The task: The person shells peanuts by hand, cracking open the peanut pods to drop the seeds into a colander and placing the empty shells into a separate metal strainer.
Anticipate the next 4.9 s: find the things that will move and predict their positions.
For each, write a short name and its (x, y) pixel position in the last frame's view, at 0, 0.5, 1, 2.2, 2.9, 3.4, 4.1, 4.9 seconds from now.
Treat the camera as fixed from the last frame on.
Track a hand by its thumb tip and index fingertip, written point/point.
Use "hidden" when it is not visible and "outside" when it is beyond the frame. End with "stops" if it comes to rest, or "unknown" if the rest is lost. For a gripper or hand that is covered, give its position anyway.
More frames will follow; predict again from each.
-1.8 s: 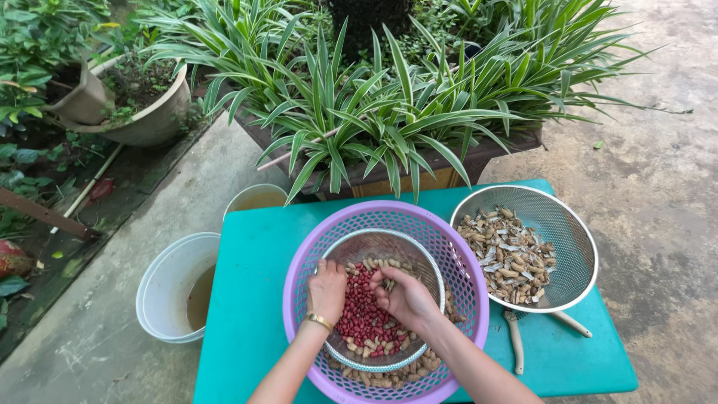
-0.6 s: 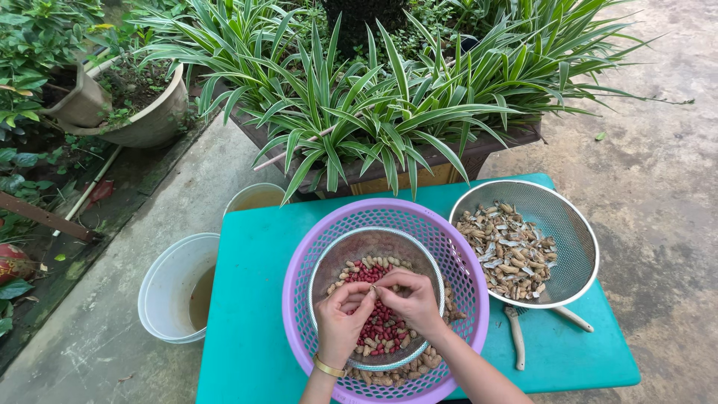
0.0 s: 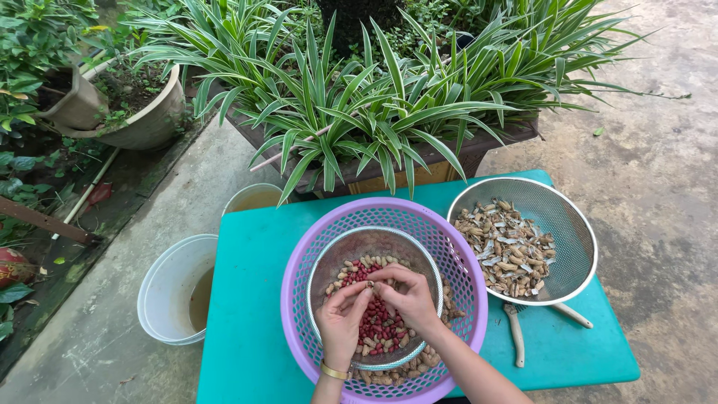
peanut pod: hidden hidden hidden hidden (371, 293) (382, 283) hidden hidden
left hand: (367, 293)/(365, 282) (362, 296)/(360, 287) (364, 299)/(364, 288) (344, 289)/(344, 282) (366, 300)/(366, 290) (349, 292)/(354, 279) (340, 286)/(336, 283) (367, 295)/(367, 287)
right hand: (379, 287)/(372, 281) (372, 295)/(371, 287) (381, 289)/(373, 283) (391, 272)/(386, 275) (377, 296)/(373, 296) (383, 283)/(381, 280) (393, 268)/(383, 275) (379, 293)/(376, 286)

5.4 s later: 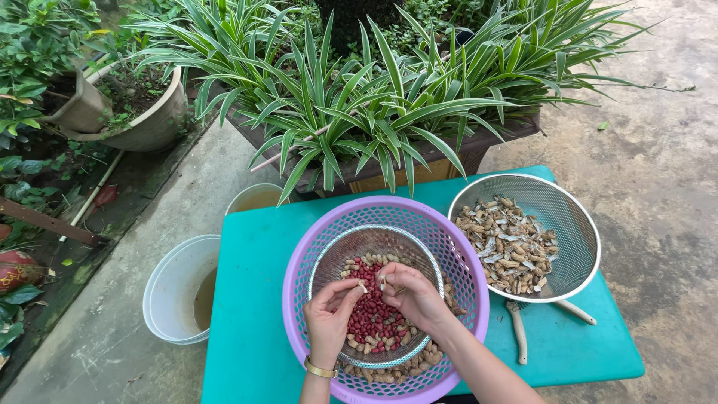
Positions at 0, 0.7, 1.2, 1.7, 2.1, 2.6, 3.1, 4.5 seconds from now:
handful of empty peanut shells: (396, 287) (399, 284) hidden hidden hidden (403, 273) (483, 234) hidden
left hand: (359, 291)/(357, 281) (339, 272)/(343, 265) (364, 287)/(367, 277) (368, 287)/(369, 280) (353, 295)/(357, 285) (340, 268)/(343, 258) (360, 269)/(358, 265) (362, 293)/(360, 282)
right hand: (389, 277)/(383, 276) (394, 265)/(387, 273) (378, 278)/(371, 273) (379, 282)/(374, 280) (377, 292)/(370, 285) (408, 262)/(400, 264) (487, 212)/(479, 214) (391, 283)/(386, 278)

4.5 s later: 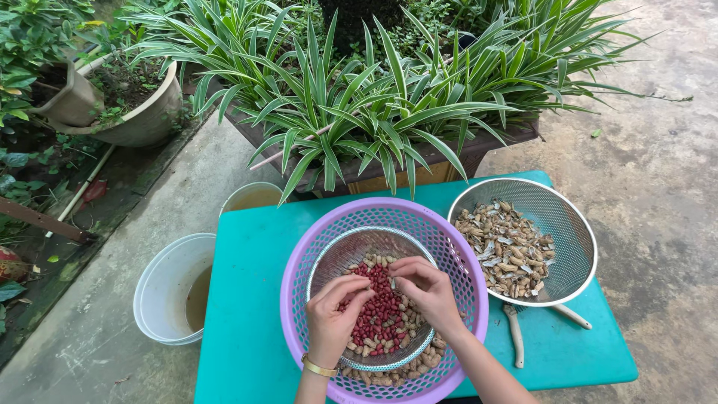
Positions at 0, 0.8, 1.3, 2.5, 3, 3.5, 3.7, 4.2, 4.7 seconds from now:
peanut pod: hidden hidden hidden (380, 298) (403, 288) hidden hidden hidden hidden
left hand: (369, 293)/(367, 282) (403, 340)/(419, 329) (353, 286)/(360, 267) (372, 307)/(372, 297) (378, 315)/(372, 309) (370, 306)/(371, 297) (372, 308)/(372, 298) (372, 299)/(370, 288) (370, 302)/(369, 292)
right hand: (397, 284)/(392, 278) (513, 220)/(508, 212) (463, 256)/(457, 249) (394, 285)/(384, 286) (405, 276)/(393, 281) (381, 305)/(377, 298) (381, 307)/(378, 303) (386, 297)/(381, 293) (379, 300)/(375, 295)

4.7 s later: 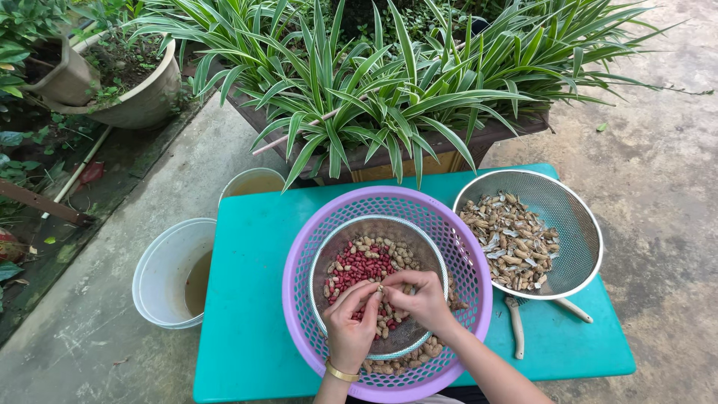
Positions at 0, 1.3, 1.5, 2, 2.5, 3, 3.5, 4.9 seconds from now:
peanut pod: (380, 287) (377, 293) (375, 291) (381, 282) (400, 279) hidden hidden hidden
peanut pod: hidden hidden hidden hidden hidden (367, 286) (369, 294) (379, 303)
left hand: (378, 295)/(377, 285) (375, 301)/(372, 289) (375, 300)/(373, 289) (370, 288)/(368, 272) (364, 290)/(365, 282) (364, 293)/(365, 281) (367, 298)/(367, 279) (373, 307)/(372, 299)
right hand: (386, 293)/(382, 288) (382, 297)/(381, 296) (383, 296)/(380, 295) (392, 276)/(380, 275) (406, 267)/(396, 270) (521, 224)/(510, 208) (430, 365)/(417, 357) (417, 313)/(412, 298)

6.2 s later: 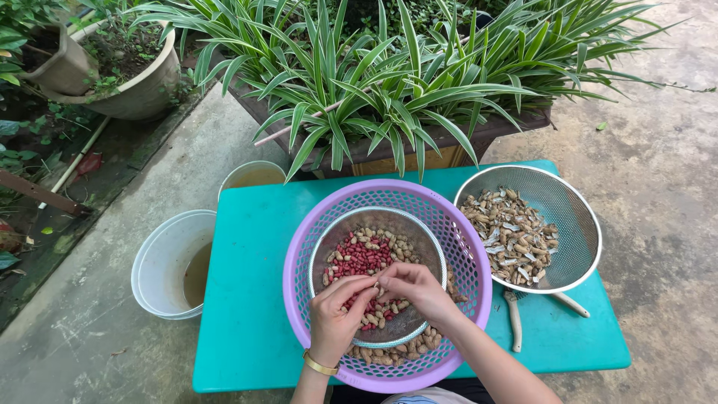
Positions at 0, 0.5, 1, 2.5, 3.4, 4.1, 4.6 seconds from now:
left hand: (372, 293)/(373, 280) (367, 316)/(371, 311) (358, 313)/(358, 308) (371, 279)/(373, 266) (374, 301)/(376, 293) (377, 295)/(375, 287) (372, 293)/(372, 288)
right hand: (388, 277)/(382, 285) (395, 263)/(384, 271) (389, 272)/(380, 278) (398, 261)/(385, 271) (390, 281)/(387, 284) (386, 290)/(383, 286) (393, 289)/(384, 283)

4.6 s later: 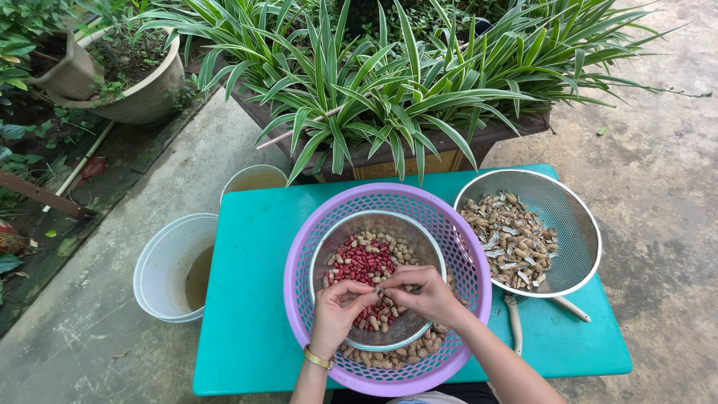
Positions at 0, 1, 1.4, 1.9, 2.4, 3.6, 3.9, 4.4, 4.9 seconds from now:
peanut pod: (379, 292) (384, 276) (429, 278) hidden hidden hidden hidden hidden hidden
peanut pod: hidden hidden hidden (384, 297) (383, 286) (396, 290) hidden hidden hidden
left hand: (372, 295)/(372, 290) (351, 284)/(354, 274) (350, 321)/(351, 315) (376, 302)/(380, 296) (380, 295)/(380, 283) (350, 314)/(346, 310) (364, 310)/(359, 306) (372, 302)/(368, 295) (368, 296)/(366, 292)
right hand: (393, 291)/(384, 286) (395, 277)/(388, 274) (422, 258)/(412, 252) (492, 230)/(484, 225) (392, 289)/(385, 283) (394, 276)/(385, 280) (380, 295)/(376, 294) (382, 300)/(374, 292) (383, 291)/(377, 289)

